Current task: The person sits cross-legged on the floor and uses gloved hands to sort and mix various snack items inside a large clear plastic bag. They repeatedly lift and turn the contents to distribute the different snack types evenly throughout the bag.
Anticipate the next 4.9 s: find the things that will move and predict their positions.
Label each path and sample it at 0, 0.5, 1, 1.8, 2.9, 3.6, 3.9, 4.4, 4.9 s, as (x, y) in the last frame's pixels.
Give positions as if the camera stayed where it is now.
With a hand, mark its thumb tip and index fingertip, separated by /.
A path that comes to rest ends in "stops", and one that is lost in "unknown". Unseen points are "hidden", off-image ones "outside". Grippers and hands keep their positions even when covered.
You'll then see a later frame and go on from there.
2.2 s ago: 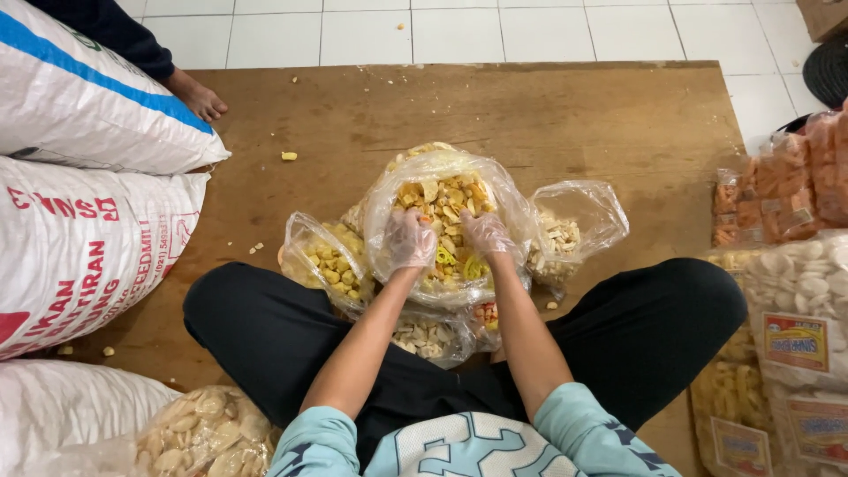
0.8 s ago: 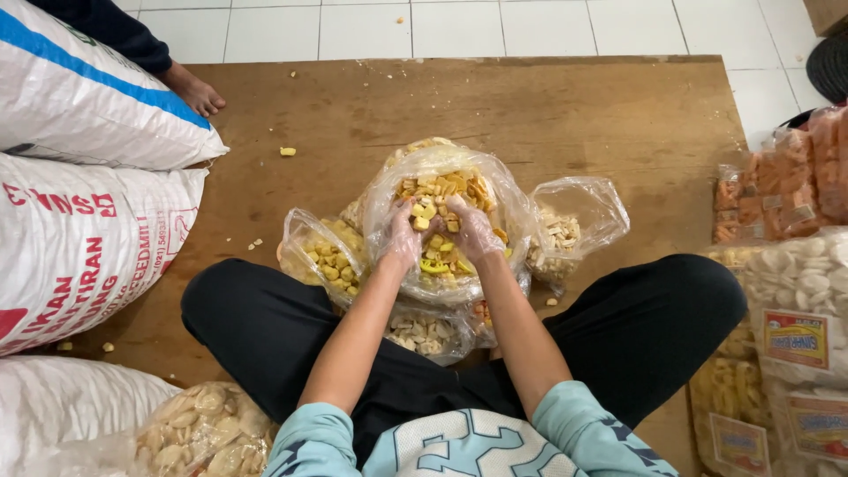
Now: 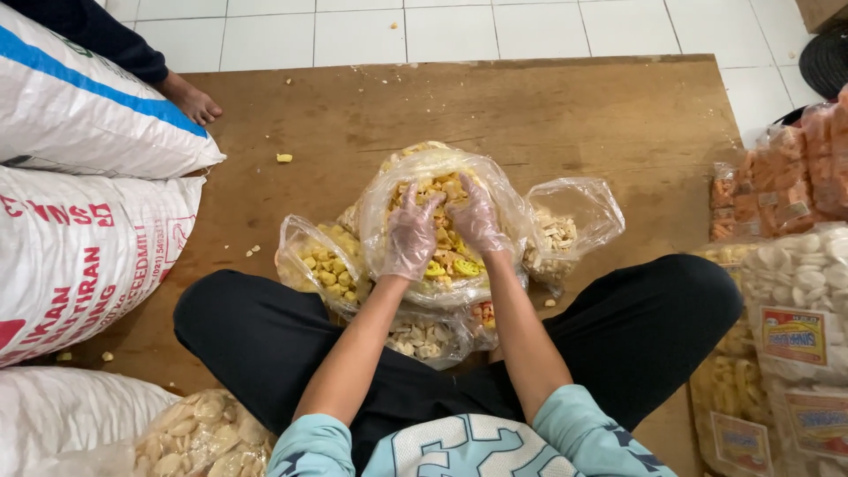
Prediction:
handful of yellow puffed snacks: (422, 216) (419, 218) (390, 223) (335, 234) hidden hidden hidden hidden hidden
left hand: (432, 224)/(443, 194) (428, 218)/(429, 209) (413, 206)/(409, 200) (336, 238)/(329, 232) (388, 224)/(383, 225) (427, 248)/(416, 240) (433, 265)/(423, 253) (432, 268)/(431, 264) (431, 253)/(431, 253)
right hand: (439, 213)/(449, 180) (446, 189)/(444, 183) (441, 237)/(439, 235) (346, 237)/(341, 221) (404, 228)/(406, 217) (428, 242)/(436, 236) (426, 234)/(437, 221) (445, 260)/(455, 253) (443, 263)/(452, 259)

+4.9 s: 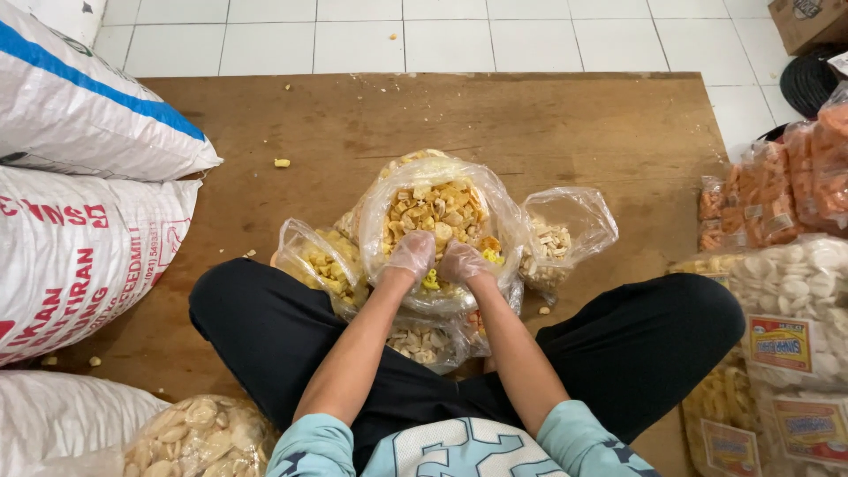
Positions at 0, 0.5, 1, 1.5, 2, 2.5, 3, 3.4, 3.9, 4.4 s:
handful of yellow puffed snacks: hidden hidden hidden hidden hidden (422, 207) (429, 206) (397, 212) (317, 248) hidden
left hand: (428, 259)/(428, 260) (427, 245)/(420, 233) (418, 211)/(417, 207) (397, 199)/(400, 197) (417, 216)/(421, 210) (422, 213)/(423, 201) (427, 211)/(423, 198) (399, 215)/(392, 204) (314, 254)/(307, 247) (309, 250)/(301, 248)
right hand: (440, 270)/(448, 266) (437, 239)/(443, 227) (427, 242)/(431, 234) (434, 270)/(440, 268) (446, 274)/(447, 271) (443, 209)/(449, 189) (429, 214)/(430, 198) (398, 227)/(405, 205) (314, 263)/(324, 240) (315, 260)/(317, 242)

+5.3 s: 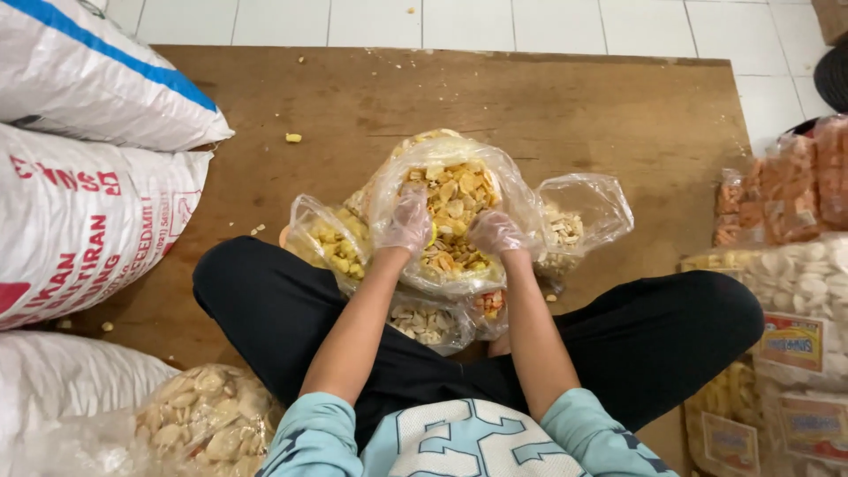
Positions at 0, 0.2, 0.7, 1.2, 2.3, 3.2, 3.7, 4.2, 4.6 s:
handful of yellow puffed snacks: hidden hidden hidden hidden (432, 200) (430, 199) (393, 204) (331, 230) hidden
left hand: (422, 210)/(424, 213) (416, 216)/(416, 182) (427, 223)/(424, 211) (432, 197)/(430, 204) (437, 206)/(438, 196) (430, 210)/(422, 196) (397, 214)/(387, 201) (332, 239)/(321, 228) (312, 232)/(306, 224)
right hand: (467, 230)/(472, 231) (455, 250)/(462, 247) (472, 226)/(464, 222) (471, 214)/(474, 207) (462, 231)/(468, 233) (439, 216)/(439, 197) (385, 219)/(391, 195) (324, 248)/(333, 225) (321, 253)/(331, 233)

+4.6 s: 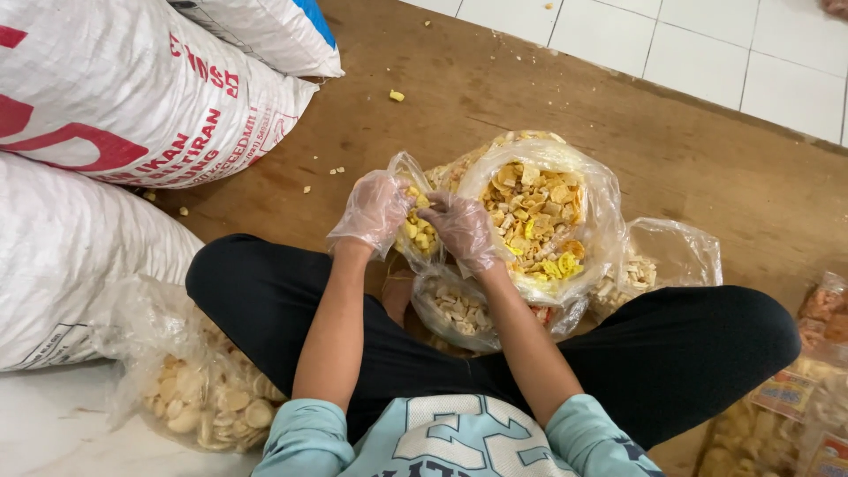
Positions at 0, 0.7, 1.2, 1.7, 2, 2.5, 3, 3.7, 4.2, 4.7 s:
handful of yellow puffed snacks: hidden hidden hidden hidden hidden hidden (530, 215) (489, 192) (424, 202) hidden
left hand: (409, 191)/(405, 181) (502, 199)/(507, 194) (499, 222)/(502, 210) (493, 246)/(491, 243) (505, 233)/(501, 240) (501, 235)/(507, 232) (517, 228)/(518, 222) (490, 198)/(485, 188) (413, 194)/(403, 202) (408, 187)/(409, 187)
right hand: (411, 212)/(424, 197) (515, 211)/(518, 210) (527, 232)/(534, 214) (522, 225)/(528, 219) (538, 219)/(542, 220) (529, 229)/(536, 229) (526, 222)/(532, 218) (495, 195)/(493, 190) (419, 212)/(428, 197) (429, 208)/(430, 189)

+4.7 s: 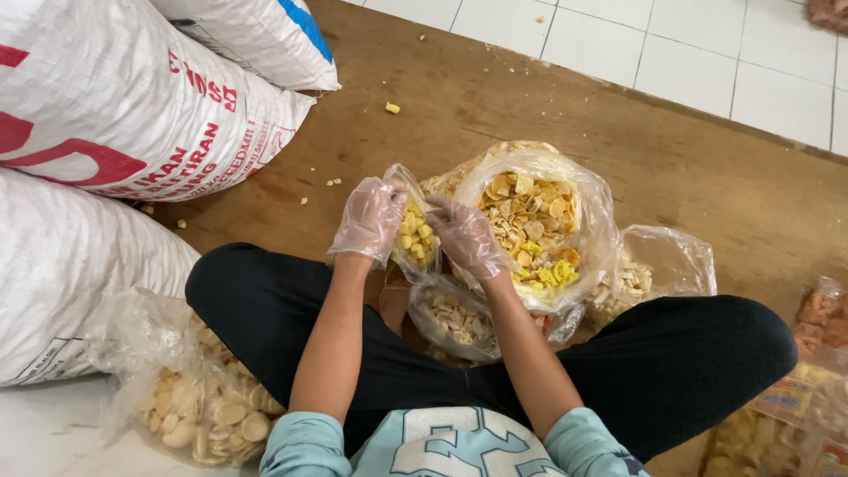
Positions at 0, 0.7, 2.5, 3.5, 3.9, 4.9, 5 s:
left hand: (404, 197)/(405, 198) (514, 231)/(508, 215) (558, 243)/(528, 243) (537, 220)/(535, 210) (529, 218)/(526, 213) (535, 231)/(534, 216) (535, 225)/(533, 211)
right hand: (424, 218)/(425, 199) (534, 219)/(541, 217) (545, 233)/(555, 252) (565, 211)/(557, 219) (539, 224)/(547, 211) (533, 207)/(545, 214) (532, 209)/(545, 214)

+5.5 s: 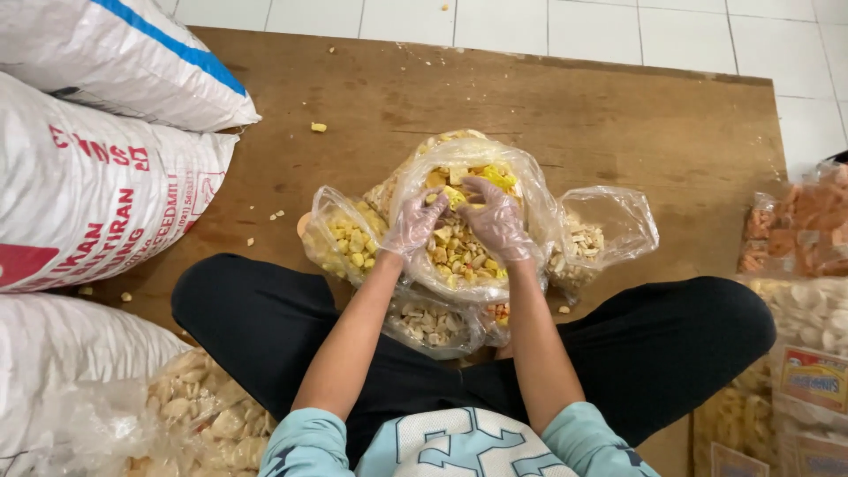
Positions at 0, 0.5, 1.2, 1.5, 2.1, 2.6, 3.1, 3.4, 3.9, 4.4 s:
handful of yellow puffed snacks: (450, 197) (416, 210) hidden hidden hidden hidden hidden hidden hidden hidden
handful of yellow puffed snacks: hidden hidden hidden hidden hidden hidden hidden (452, 217) (458, 192) (465, 195)
left hand: (448, 199)/(445, 190) (405, 214)/(392, 226) (337, 215)/(325, 216) (347, 206)/(340, 194) (446, 236)/(445, 234) (443, 230)/(442, 227) (438, 236)/(443, 236) (456, 228)/(456, 221) (453, 195)/(454, 171) (461, 202)/(465, 184)
right hand: (453, 210)/(458, 181) (405, 222)/(414, 201) (339, 247)/(341, 225) (387, 214)/(389, 199) (494, 224)/(503, 222) (447, 252)/(476, 244) (443, 255)/(454, 248) (444, 241)/(450, 238) (456, 204)/(457, 192) (457, 205)/(460, 191)

